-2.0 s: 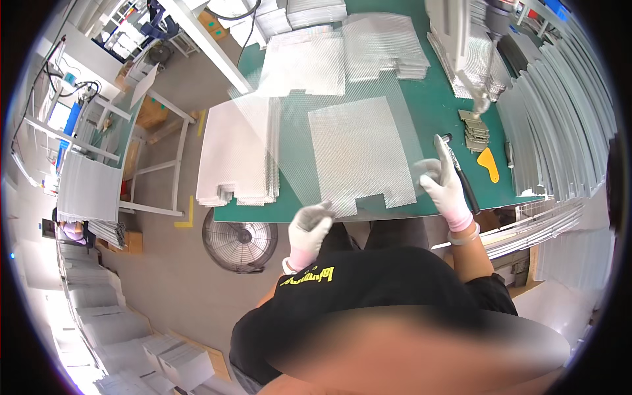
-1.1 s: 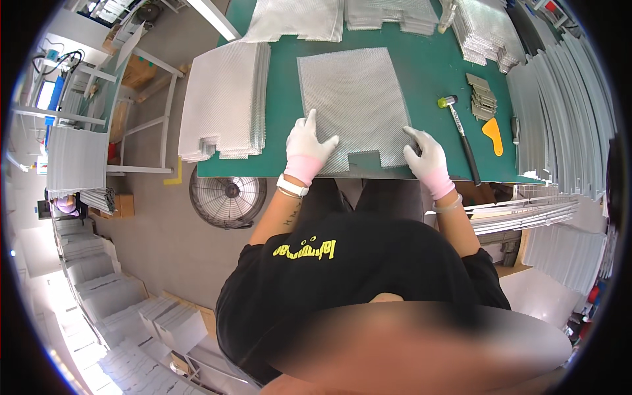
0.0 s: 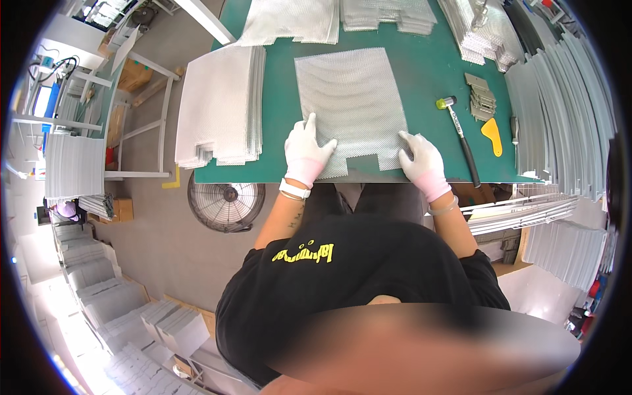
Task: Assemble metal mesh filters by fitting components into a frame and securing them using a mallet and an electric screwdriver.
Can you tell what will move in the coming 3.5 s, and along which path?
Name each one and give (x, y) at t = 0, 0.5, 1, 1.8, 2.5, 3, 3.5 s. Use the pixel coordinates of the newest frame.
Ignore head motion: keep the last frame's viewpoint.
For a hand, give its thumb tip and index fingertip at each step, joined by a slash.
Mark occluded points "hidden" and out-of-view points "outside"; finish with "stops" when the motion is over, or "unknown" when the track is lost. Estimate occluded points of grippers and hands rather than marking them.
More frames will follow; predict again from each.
notched metal mesh sheet: hidden hidden outside outside outside outside (383, 34)
left hand: (334, 142)/(310, 115) (332, 144)/(319, 115) (335, 144)/(323, 116) (329, 145)/(314, 120) unknown
right hand: (403, 150)/(402, 133) (419, 78)/(419, 69) (412, 12)/(422, 10) (435, 17)/(442, 18) (409, 13)/(418, 7) outside (451, 64)/(449, 44)

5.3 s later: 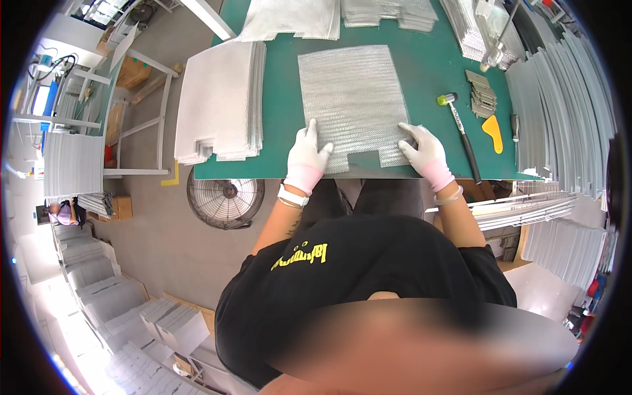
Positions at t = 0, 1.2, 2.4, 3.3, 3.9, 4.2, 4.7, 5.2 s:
notched metal mesh sheet: (354, 105) (331, 104) hidden hidden hidden hidden hidden hidden
notched metal mesh sheet: (293, 17) (272, 9) (357, 116) (353, 103) stops
left hand: (331, 146)/(310, 119) (334, 139)/(327, 125) (331, 152)/(311, 122) (329, 138)/(311, 114) (317, 157)/(299, 140) (322, 161)/(308, 146) (324, 162)/(306, 135) (299, 166)/(280, 147)
right hand: (402, 143)/(402, 126) (295, 13)/outside (416, 138)/(413, 121) (399, 131)/(401, 110) (366, 164)/(356, 143) (358, 164)/(350, 140) (389, 130)/(385, 115) (480, 15)/(485, 20)

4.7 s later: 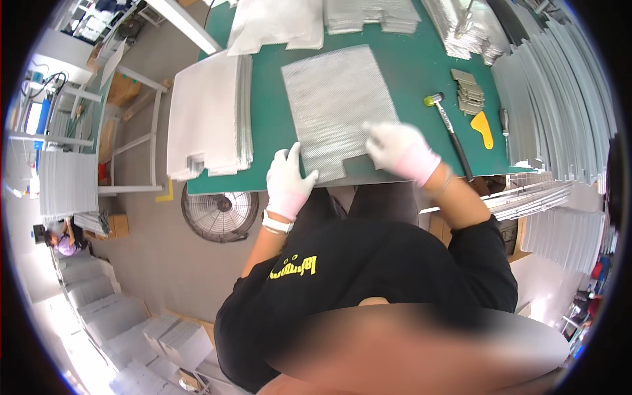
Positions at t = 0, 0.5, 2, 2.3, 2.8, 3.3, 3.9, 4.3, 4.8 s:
notched metal mesh sheet: hidden (446, 12) (369, 21) (345, 98) (343, 112) (340, 109) (340, 108) hidden hidden
stack of layered mesh sheets: (339, 107) (342, 109) (342, 109) (342, 109) (342, 109) (340, 110) (340, 108) (347, 115) (346, 129)
olive-grey plastic latch: hidden hidden hidden hidden hidden hidden hidden (463, 81) (425, 124)
left hand: (314, 172)/(295, 146) (290, 177)/(270, 159) (354, 140)/(342, 106) (307, 153)/(286, 126) (328, 153)/(298, 125) (330, 150)/(303, 124) (331, 150)/(305, 125) (329, 158)/(316, 130) (298, 184)/(285, 169)
right hand: (377, 135)/(373, 121) (462, 13)/(467, 18) (433, 104)/(458, 67) (418, 145)/(447, 101) (399, 142)/(402, 117) (392, 139)/(394, 117) (392, 140)/(393, 122) (456, 74)/(472, 67) (427, 108)/(427, 80)

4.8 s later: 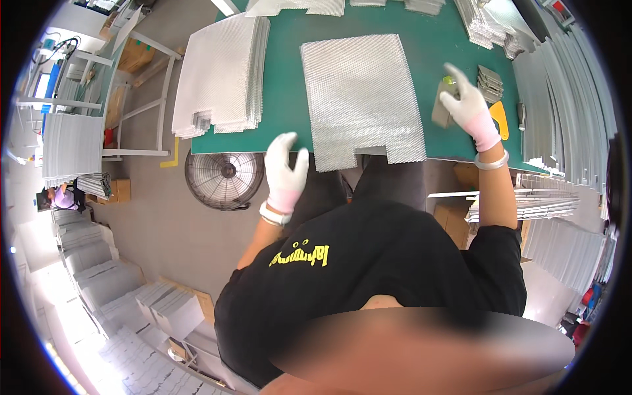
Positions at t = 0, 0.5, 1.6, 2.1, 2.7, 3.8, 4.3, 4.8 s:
stack of layered mesh sheets: (361, 97) (362, 97) (363, 96) (361, 98) (361, 98) (359, 98) (363, 98) (371, 119)
olive-grey plastic latch: (443, 104) (419, 100) (363, 194) (371, 171) (372, 169) (368, 167) (376, 165) (406, 172)
left hand: (307, 148)/(295, 131) (320, 69)/(306, 62) (330, 156)/(332, 154) (347, 160)/(357, 162) (349, 163)/(354, 168) (358, 166)/(365, 169) (377, 136)/(395, 109) (400, 161)/(410, 131)
right hand: (447, 87)/(449, 61) (409, 83)/(408, 68) (360, 184)/(363, 163) (380, 170)/(373, 169) (378, 167)/(377, 167) (392, 160)/(385, 168) (376, 164)/(367, 164) (405, 168)/(398, 166)

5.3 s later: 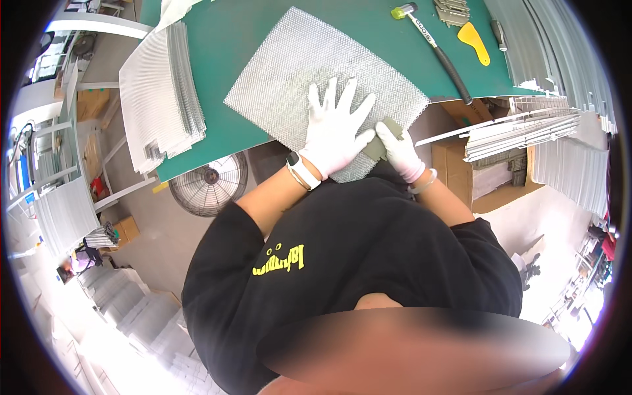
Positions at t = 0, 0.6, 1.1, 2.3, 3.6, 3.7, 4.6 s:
stack of layered mesh sheets: (324, 89) (308, 38) (308, 38) (308, 38) (308, 38) (308, 38) (310, 13)
olive-grey plastic latch: (383, 137) (337, 87) (337, 87) (337, 87) (337, 87) (337, 87) (317, 62)
bendable aluminium frame strip: (477, 126) (491, 134) (332, 172) (171, 265) (412, 175) (411, 177) (419, 182)
left hand: (372, 132)/(372, 94) (364, 154)/(374, 139) (192, 169)/(219, 158) (168, 244)/(168, 235) (281, 151)/(288, 145) (292, 157)/(272, 144) (372, 45)/(375, 41)
right hand: (380, 124)/(374, 124) (444, 144)/(441, 139) (477, 129)/(451, 115) unknown

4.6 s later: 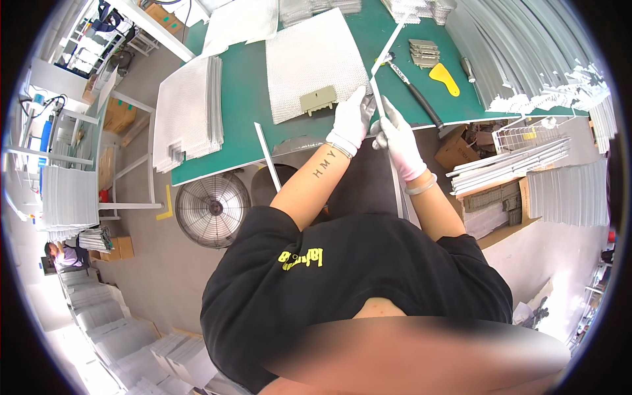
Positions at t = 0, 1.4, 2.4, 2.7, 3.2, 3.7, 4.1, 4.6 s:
stack of layered mesh sheets: (316, 63) (334, 72) (170, 20) outside outside outside outside outside
olive-grey plastic latch: (318, 99) (344, 109) (226, 117) (265, 17) (294, 29) (295, 47) stops
bendable aluminium frame strip: (397, 188) (408, 183) (300, 178) (301, 116) (309, 108) (306, 103) (305, 98) (303, 96)
left hand: (362, 89)/(364, 87) (290, 109)/(296, 96) (173, 167)/(160, 145) (191, 58)/(178, 33) (247, 56)/(243, 45) (228, 43)/(225, 32) (226, 39)/(222, 30) (227, 48)/(223, 50)
right hand: (383, 117)/(383, 100) (395, 105)/(392, 99) (304, 58)/(288, 30) outside/(374, 7) (366, 19)/(372, 16) (373, 7)/(375, 4) (376, 2)/(377, 0) (367, 15)/(373, 18)

